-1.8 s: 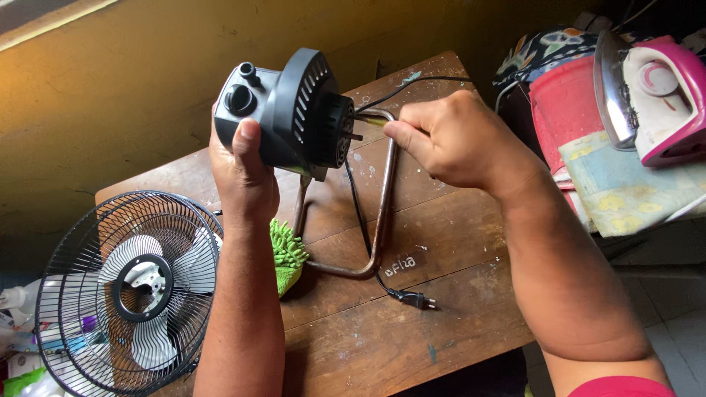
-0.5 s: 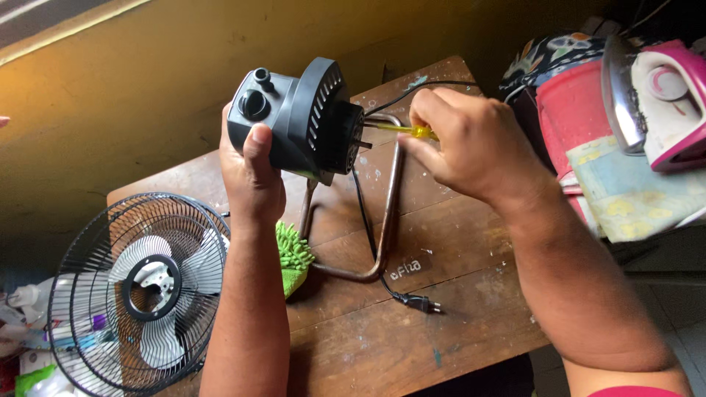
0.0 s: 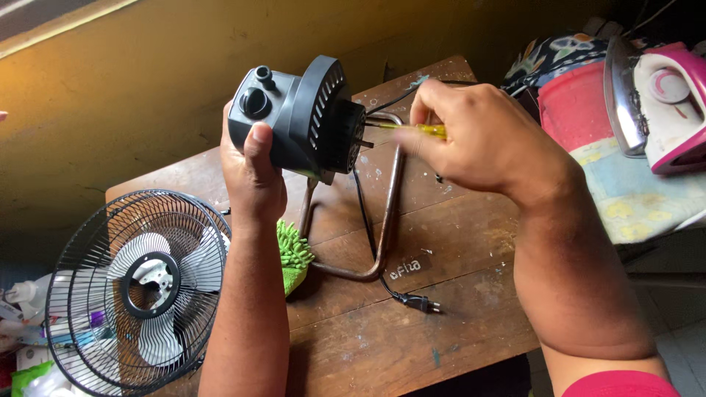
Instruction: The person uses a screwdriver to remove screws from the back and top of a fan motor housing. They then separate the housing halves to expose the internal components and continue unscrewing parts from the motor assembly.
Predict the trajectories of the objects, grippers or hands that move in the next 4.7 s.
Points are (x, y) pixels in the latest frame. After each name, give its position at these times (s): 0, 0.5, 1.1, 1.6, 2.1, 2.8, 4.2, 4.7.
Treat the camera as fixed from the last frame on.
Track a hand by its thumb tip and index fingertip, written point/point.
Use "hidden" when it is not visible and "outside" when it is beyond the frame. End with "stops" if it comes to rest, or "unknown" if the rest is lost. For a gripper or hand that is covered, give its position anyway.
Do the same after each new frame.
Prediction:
yellow-handled screwdriver: (425, 130) (391, 126) (386, 129) (381, 127) (382, 128) (400, 132) hidden hidden
right hand: (401, 136)/(428, 126) (397, 126)/(404, 124) (385, 133)/(398, 128) (381, 131)/(394, 123) (378, 129)/(388, 122) (364, 123)/(373, 120) (367, 121)/(367, 130) (401, 121)/(404, 130)

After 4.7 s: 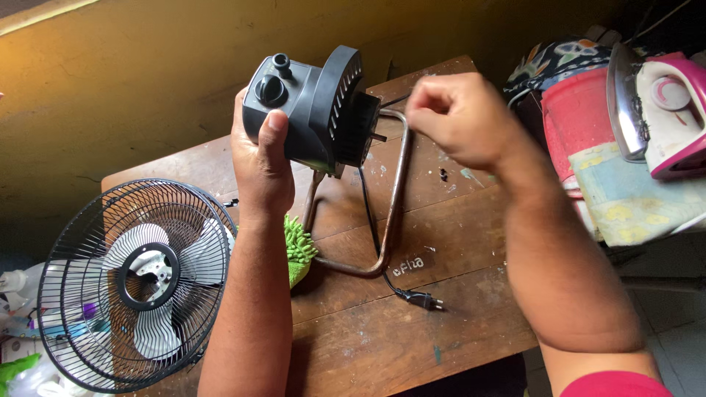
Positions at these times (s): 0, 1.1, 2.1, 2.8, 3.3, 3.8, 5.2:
yellow-handled screwdriver: hidden hidden (409, 144) (415, 167) (413, 164) (413, 165) (398, 159)
right hand: (411, 118)/(414, 127) (453, 146)/(458, 146) (424, 155)/(411, 144) (415, 167)/(413, 166) (410, 164)/(410, 167) (410, 164)/(410, 167) (404, 164)/(403, 181)

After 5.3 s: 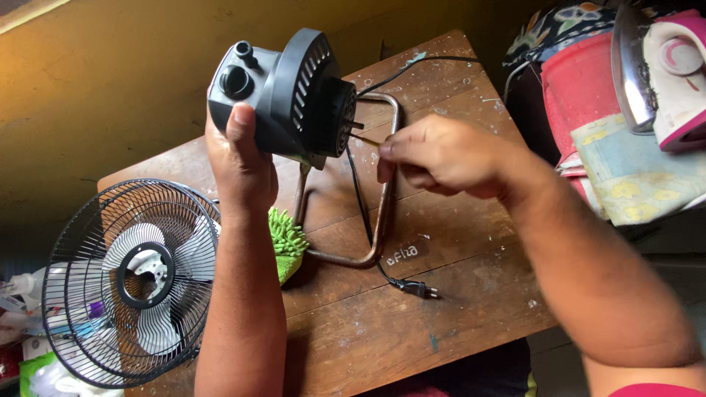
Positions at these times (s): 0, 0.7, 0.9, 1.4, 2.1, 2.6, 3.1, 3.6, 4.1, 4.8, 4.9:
yellow-handled screwdriver: (377, 144) (364, 139) (369, 133) (393, 136) (375, 137) (370, 137) (363, 137) (360, 136) stops
right hand: (385, 147)/(388, 182) (376, 144)/(396, 156) (378, 138)/(406, 140) (386, 143)/(412, 139) (384, 146)/(391, 128) (370, 143)/(387, 129) (369, 140)/(383, 124) (369, 137)/(381, 123) (368, 133)/(375, 118) (362, 134)/(366, 121) (359, 132)/(359, 116)

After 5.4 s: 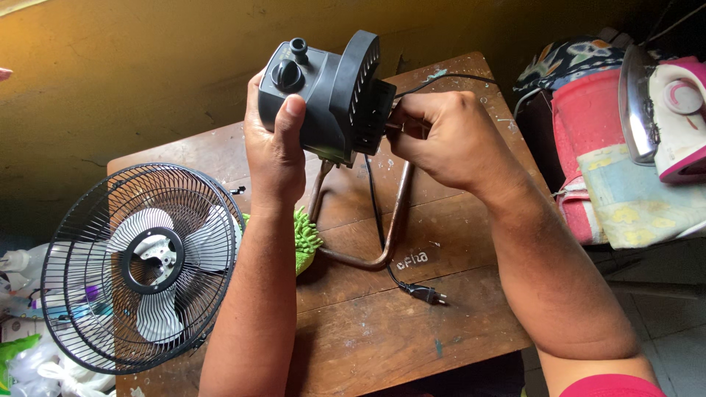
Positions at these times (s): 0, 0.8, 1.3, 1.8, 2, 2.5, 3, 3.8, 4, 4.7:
yellow-handled screwdriver: (413, 130) (414, 183) (415, 205) (428, 215) stops
small black screw: (421, 150) (450, 166) (440, 162) hidden hidden hidden hidden hidden hidden hidden
right hand: (397, 136)/(393, 125) (455, 156)/(460, 155) (424, 213)/(419, 202) (370, 165)/(403, 51) (349, 165)/(382, 75) (357, 163)/(390, 85) (359, 165)/(389, 87) (362, 162)/(392, 87) (364, 165)/(394, 90) (353, 169)/(386, 89)

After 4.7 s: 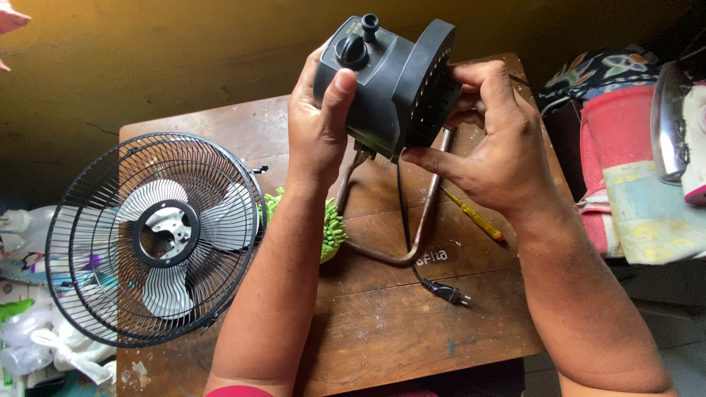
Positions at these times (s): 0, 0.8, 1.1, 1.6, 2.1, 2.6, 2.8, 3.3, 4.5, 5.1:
black fan motor housing on metal stand: (385, 88) (308, 76) (295, 78) (297, 77) (310, 84) (311, 84) (307, 85) (318, 85) (336, 82) (363, 89)
black power cord with plug: (405, 215) (405, 215) (403, 208) (408, 207) (409, 207) (415, 206) (413, 206) (414, 206) (427, 262) (427, 262)
left hand: (345, 77)/(350, 43) (225, 56)/(293, 39) (230, 65)/(288, 46) (227, 66)/(295, 51) (236, 66)/(302, 45) (248, 65)/(305, 53) (259, 76)/(313, 67) (259, 75)/(319, 61) (254, 84)/(308, 56) (276, 76)/(330, 53)
right hand: (402, 155)/(450, 77) (402, 132)/(410, 100) (407, 118)/(409, 112) (383, 118)/(387, 95) (382, 106)/(379, 103) (388, 108)/(381, 102) (386, 114)/(380, 105) (391, 119)/(393, 111) (335, 154)/(402, 76) (336, 156)/(445, 56)

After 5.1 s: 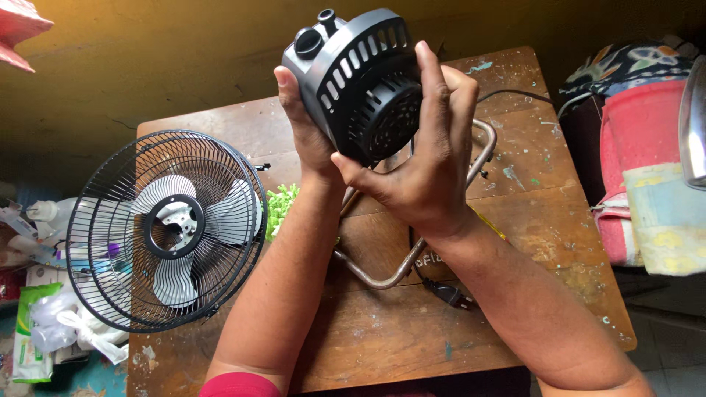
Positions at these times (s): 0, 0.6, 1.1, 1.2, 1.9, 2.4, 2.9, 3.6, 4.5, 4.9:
black fan motor housing on metal stand: (360, 88) (331, 84) (318, 83) (316, 81) (259, 94) (252, 101) (254, 105) (253, 112) (268, 85) (281, 89)
black power cord with plug: (411, 243) (411, 243) (421, 205) (423, 205) (496, 129) (476, 147) (468, 145) (480, 159) (469, 125) (409, 212)
left hand: (275, 77)/(332, 50) (261, 75)/(316, 42) (272, 83)/(325, 68) (272, 81)/(330, 66) (256, 86)/(308, 44) (238, 78)/(302, 43) (238, 86)/(298, 62) (232, 84)/(302, 58) (263, 105)/(301, 57) (274, 93)/(304, 61)
right hand: (331, 158)/(435, 55) (367, 162)/(395, 52) (400, 128)/(397, 122) (399, 130)/(391, 120) (366, 159)/(367, 151) (332, 192)/(331, 167) (336, 184)/(324, 174) (351, 187)/(353, 177) (345, 153)/(340, 135) (362, 128)/(357, 127)

